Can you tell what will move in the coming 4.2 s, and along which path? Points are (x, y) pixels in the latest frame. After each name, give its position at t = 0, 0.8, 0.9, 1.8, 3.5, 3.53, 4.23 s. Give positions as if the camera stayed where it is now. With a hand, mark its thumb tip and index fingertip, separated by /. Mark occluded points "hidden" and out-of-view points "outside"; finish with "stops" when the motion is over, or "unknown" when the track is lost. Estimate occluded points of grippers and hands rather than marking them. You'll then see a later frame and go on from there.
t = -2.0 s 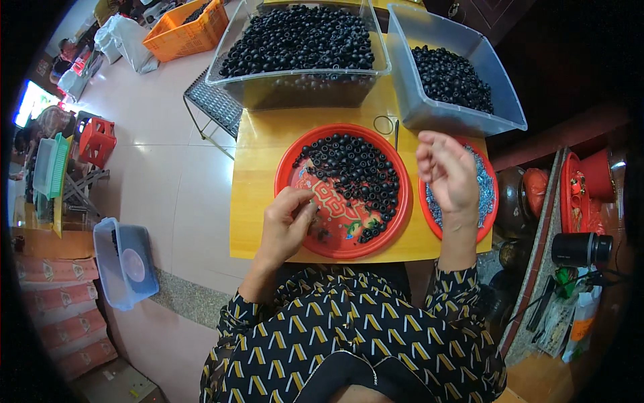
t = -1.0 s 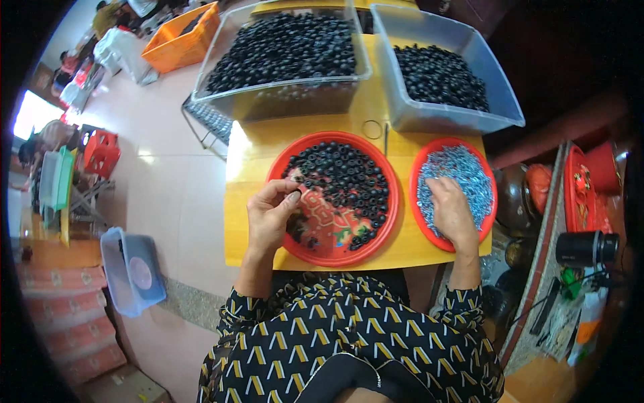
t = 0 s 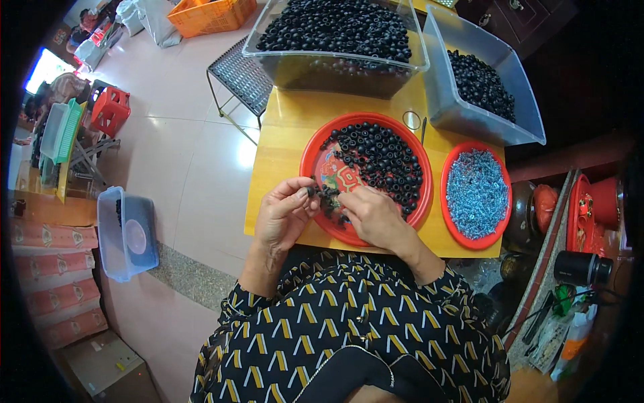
round black plastic bead: (311, 191) (332, 201) (334, 205) (307, 200) (341, 208) (341, 208) (347, 220)
left hand: (301, 192)/(310, 181) (324, 200)/(331, 191) (325, 204)/(332, 196) (301, 202)/(305, 191) (336, 209)/(340, 199) (336, 209)/(340, 200) (347, 223)/(349, 214)
right hand: (349, 211)/(346, 202) (353, 210)/(352, 200) (352, 216)/(351, 205) (349, 199)/(348, 194) (352, 213)/(351, 207) (352, 214)/(351, 207) (354, 218)/(345, 216)

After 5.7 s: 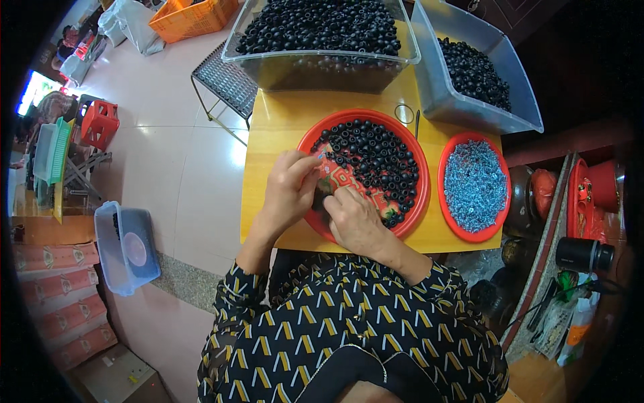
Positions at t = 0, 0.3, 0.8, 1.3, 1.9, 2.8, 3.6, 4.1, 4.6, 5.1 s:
round black plastic bead: hidden hidden hidden (330, 199) (345, 220) (330, 213) (337, 205) (339, 211) (342, 217) (347, 220)
small black plastic plug: hidden hidden hidden hidden hidden hidden (361, 204) (349, 213) hidden hidden
left hand: (316, 172)/(319, 164) (333, 155)/(340, 147) (333, 159)/(336, 154) (327, 205)/(330, 188) (344, 228)/(344, 211) (321, 217)/(325, 205) (330, 208)/(335, 194) (333, 213)/(336, 200) (340, 219)/(343, 210) (347, 224)/(346, 214)
right hand: (337, 213)/(333, 209) (336, 215)/(334, 210) (365, 208)/(367, 204) (363, 213)/(363, 207) (353, 226)/(357, 223) (357, 175)/(355, 169) (366, 203)/(358, 199) (354, 214)/(352, 209) (351, 220)/(350, 215) (354, 222)/(347, 214)

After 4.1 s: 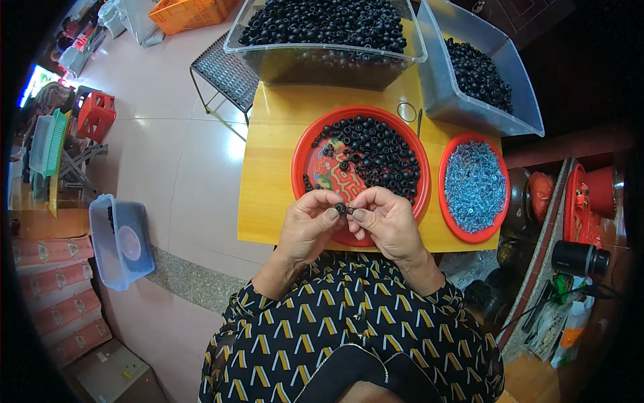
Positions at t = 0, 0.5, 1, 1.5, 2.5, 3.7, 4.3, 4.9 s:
round black plastic bead: (340, 209) (343, 215) (348, 217) (350, 224) (338, 220) (435, 161) hidden hidden
left hand: (334, 210)/(337, 197) (341, 217)/(344, 208) (348, 222)/(347, 212) (351, 228)/(351, 219) (339, 221)/(346, 209) (338, 187)/(333, 166) (351, 174)/(348, 165) (483, 65)/(469, 67)
right hand: (355, 212)/(353, 206) (352, 217)/(351, 212) (355, 220)/(348, 212) (353, 226)/(350, 222) (339, 222)/(326, 211) (431, 164)/(432, 151) (458, 173)/(461, 169) (399, 205)/(403, 205)

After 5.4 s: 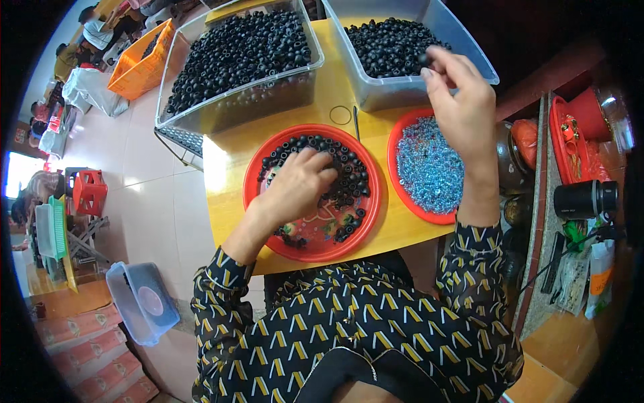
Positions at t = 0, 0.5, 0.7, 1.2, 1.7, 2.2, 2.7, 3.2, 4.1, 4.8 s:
large round red tray: (312, 192) (311, 194) (311, 194) (307, 189) (293, 191) stops
left hand: (320, 188)/(330, 174) (283, 236)/(280, 213) (278, 251)/(269, 227) (301, 258)/(281, 239) (320, 258)/(301, 247) (315, 258)/(311, 244) (326, 227)/(336, 214) (322, 222)/(335, 202) (330, 192)/(342, 177) (315, 226)/(324, 213)
right hand: (428, 74)/(433, 58) (359, 177)/(355, 175) (351, 175)/(350, 172) (341, 171)/(345, 164) (357, 135)/(356, 126) (361, 184)/(361, 157) (353, 210)/(363, 177) (351, 193)/(354, 162) (351, 186)/(355, 162) (351, 182)/(352, 164)

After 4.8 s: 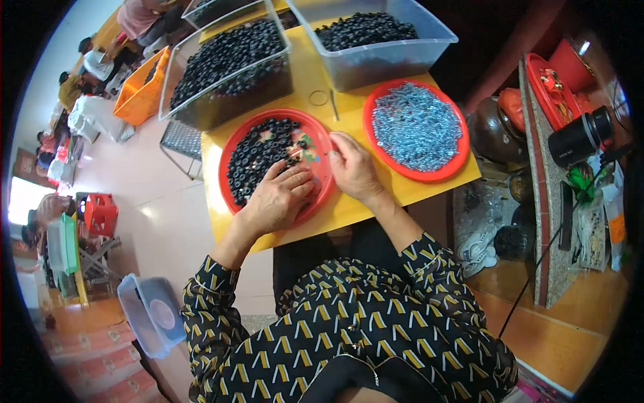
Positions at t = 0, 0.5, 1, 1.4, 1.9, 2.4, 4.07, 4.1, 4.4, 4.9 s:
round black plastic bead: hidden hidden hidden (291, 155) (291, 189) (273, 203) hidden hidden hidden hidden
left hand: (304, 198)/(311, 185) (307, 169)/(313, 156) (298, 146)/(303, 139) (282, 158)/(285, 146) (287, 196)/(288, 180) (270, 210)/(270, 195) (295, 232)/(285, 220) (298, 232)/(288, 220) (301, 231)/(296, 220) (308, 230)/(302, 220)
right hand: (333, 152)/(332, 135) (400, 124)/(405, 108) (393, 122)/(402, 124) (408, 96)/(412, 106) (418, 102)/(417, 106) (299, 162)/(298, 157) (365, 18)/(377, 12) (366, 16)/(378, 10) (397, 103)/(400, 100) (399, 119)/(396, 114)

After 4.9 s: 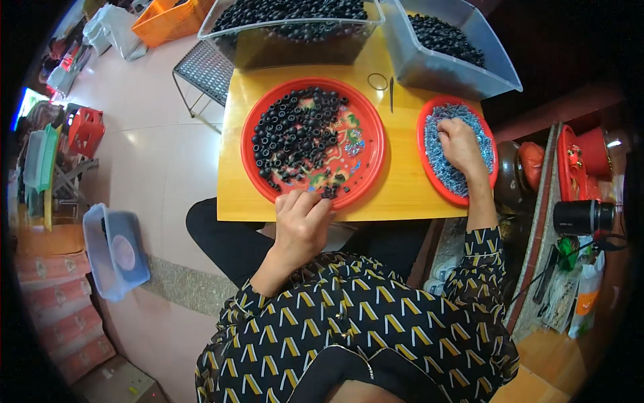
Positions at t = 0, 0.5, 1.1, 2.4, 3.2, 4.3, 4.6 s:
round black plastic bead: hidden hidden hidden (318, 211) (299, 201) stops
left hand: (329, 215)/(329, 203) (332, 147)/(337, 135) (331, 147)/(332, 140) (316, 218)/(314, 201) (295, 207)/(296, 196) stops
right hand: (443, 134)/(441, 128) (443, 137)/(440, 130) (457, 131)/(457, 134) (327, 216)/(321, 202) (370, 144)/(362, 140) (346, 137)/(344, 131) (339, 136)/(338, 132)

